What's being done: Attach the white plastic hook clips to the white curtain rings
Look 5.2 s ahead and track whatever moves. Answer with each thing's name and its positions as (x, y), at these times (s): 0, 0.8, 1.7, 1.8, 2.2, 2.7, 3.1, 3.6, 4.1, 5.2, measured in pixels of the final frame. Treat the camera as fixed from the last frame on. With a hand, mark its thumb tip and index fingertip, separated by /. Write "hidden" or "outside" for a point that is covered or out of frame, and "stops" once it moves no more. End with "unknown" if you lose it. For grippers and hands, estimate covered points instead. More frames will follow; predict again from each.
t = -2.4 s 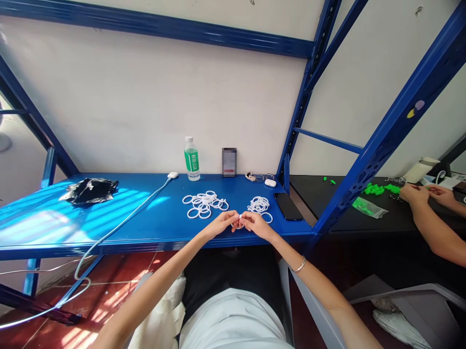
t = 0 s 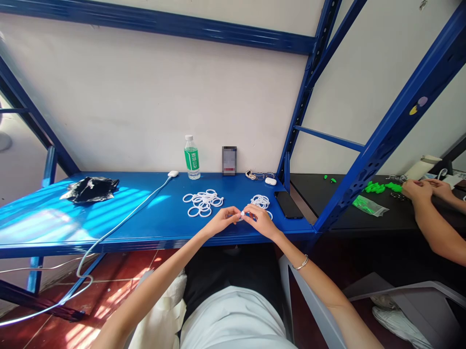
white curtain ring with clip: hidden hidden hidden (221, 203) (229, 206) (238, 213) (240, 219) (248, 230) (251, 207) hidden
white curtain ring with clip: hidden hidden hidden hidden hidden (221, 207) (221, 207) (221, 207) hidden (240, 210)
left hand: (243, 214)/(242, 218) (237, 209)/(231, 219) (221, 207)/(226, 206) (223, 206)/(228, 205) (228, 201)/(229, 198) (238, 209)/(236, 213) (241, 211)/(235, 223) (246, 219)/(233, 232) (237, 212)/(240, 207) (240, 210)/(238, 214)
right hand: (242, 216)/(242, 217) (248, 210)/(248, 220) (252, 208)/(254, 209) (252, 208)/(254, 208) (251, 208)/(250, 208) (241, 216)/(241, 213) (240, 220)/(241, 223) (248, 218)/(250, 227) (252, 206)/(249, 209) (249, 208)/(247, 205)

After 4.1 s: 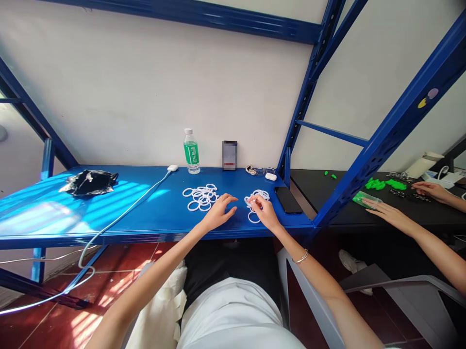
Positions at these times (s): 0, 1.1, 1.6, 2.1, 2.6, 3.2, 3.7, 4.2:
left hand: (237, 207)/(240, 202) (240, 204)/(238, 208) (244, 208)/(238, 220) (243, 210)/(227, 221) (236, 202)/(240, 204) (297, 271)/(311, 269) (371, 347)/(372, 343) unknown
right hand: (252, 201)/(249, 203) (249, 202)/(247, 200) (241, 215)/(243, 221) (246, 215)/(251, 221) (246, 205)/(242, 211) (250, 200)/(248, 198) (221, 210)/(217, 204) (216, 213)/(214, 209)

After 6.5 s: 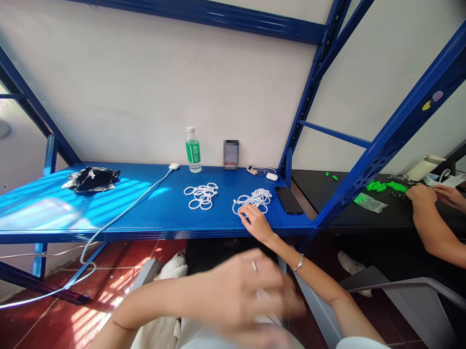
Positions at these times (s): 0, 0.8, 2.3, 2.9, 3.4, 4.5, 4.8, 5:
white curtain ring with clip: hidden hidden hidden hidden (225, 201) (242, 209) (244, 210) (246, 212)
left hand: (289, 344)/(301, 320) (238, 205)/(237, 210) (234, 198)/(222, 210) (213, 195)/(213, 194) (226, 196)/(226, 200) (243, 207)/(240, 215) (240, 206)/(232, 217) (239, 203)/(228, 213)
right hand: (242, 214)/(237, 215) (243, 209)/(240, 205) (239, 205)/(245, 214) (243, 208)/(243, 208) (243, 206)/(242, 201) (242, 212)/(243, 217) (246, 208)/(250, 217) (249, 201)/(253, 214)

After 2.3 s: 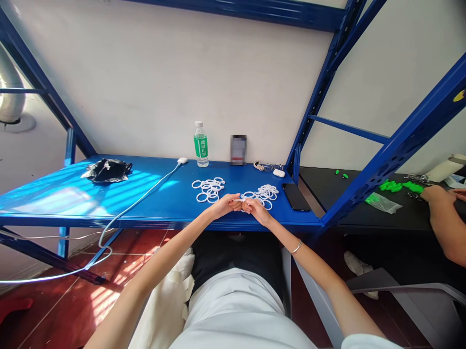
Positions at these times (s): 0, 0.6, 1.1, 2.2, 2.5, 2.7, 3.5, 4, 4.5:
white curtain ring with clip: hidden hidden (232, 196) (249, 204) (250, 204) (253, 207) hidden hidden hidden
left hand: (241, 192)/(228, 204) (220, 190)/(220, 189) (233, 190)/(233, 194) (249, 201)/(247, 210) (247, 201)/(239, 211) (246, 198)/(235, 207) (224, 191)/(225, 183) (222, 190)/(223, 187) (223, 188)/(223, 190)
right hand: (246, 199)/(251, 209) (249, 203)/(249, 203) (249, 201)/(248, 196) (249, 206)/(249, 212) (253, 203)/(257, 212) (256, 196)/(259, 209) (254, 198)/(253, 198) stops

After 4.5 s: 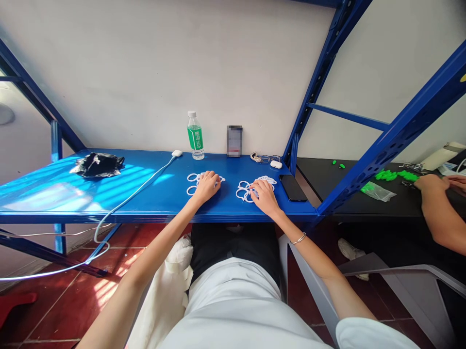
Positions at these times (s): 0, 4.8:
left hand: (220, 181)/(220, 182) (233, 180)/(233, 185)

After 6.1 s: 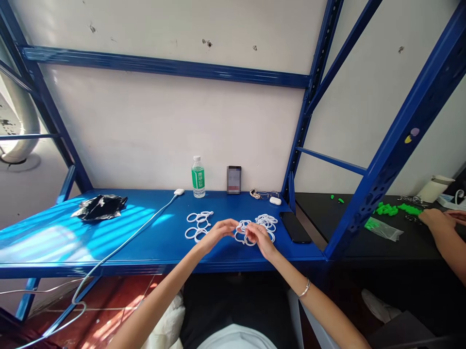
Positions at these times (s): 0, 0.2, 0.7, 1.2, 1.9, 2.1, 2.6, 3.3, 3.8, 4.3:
white curtain ring with clip: (192, 217) (192, 217) (190, 218) (207, 218) (242, 241) (243, 245) (242, 236) hidden hidden hidden
white curtain ring with clip: hidden hidden hidden hidden (205, 215) (205, 215) (205, 215) (207, 214) (211, 212) (245, 236)
left hand: (234, 226)/(239, 228) (221, 220)/(224, 214) (193, 218)/(195, 220) (215, 217)/(214, 219) (244, 236)/(242, 246) (244, 238)/(236, 251) (235, 233)/(228, 240) (212, 222)/(213, 218) (214, 216)/(218, 214) (244, 236)/(247, 240)
right hand: (248, 225)/(248, 236) (251, 228)/(250, 233) (251, 230)/(249, 232) (251, 228)/(248, 228) (243, 238)/(243, 243) (245, 241)/(247, 249) (253, 231)/(254, 242) (255, 227)/(253, 229) (254, 228)/(251, 227) (246, 233)/(246, 241)

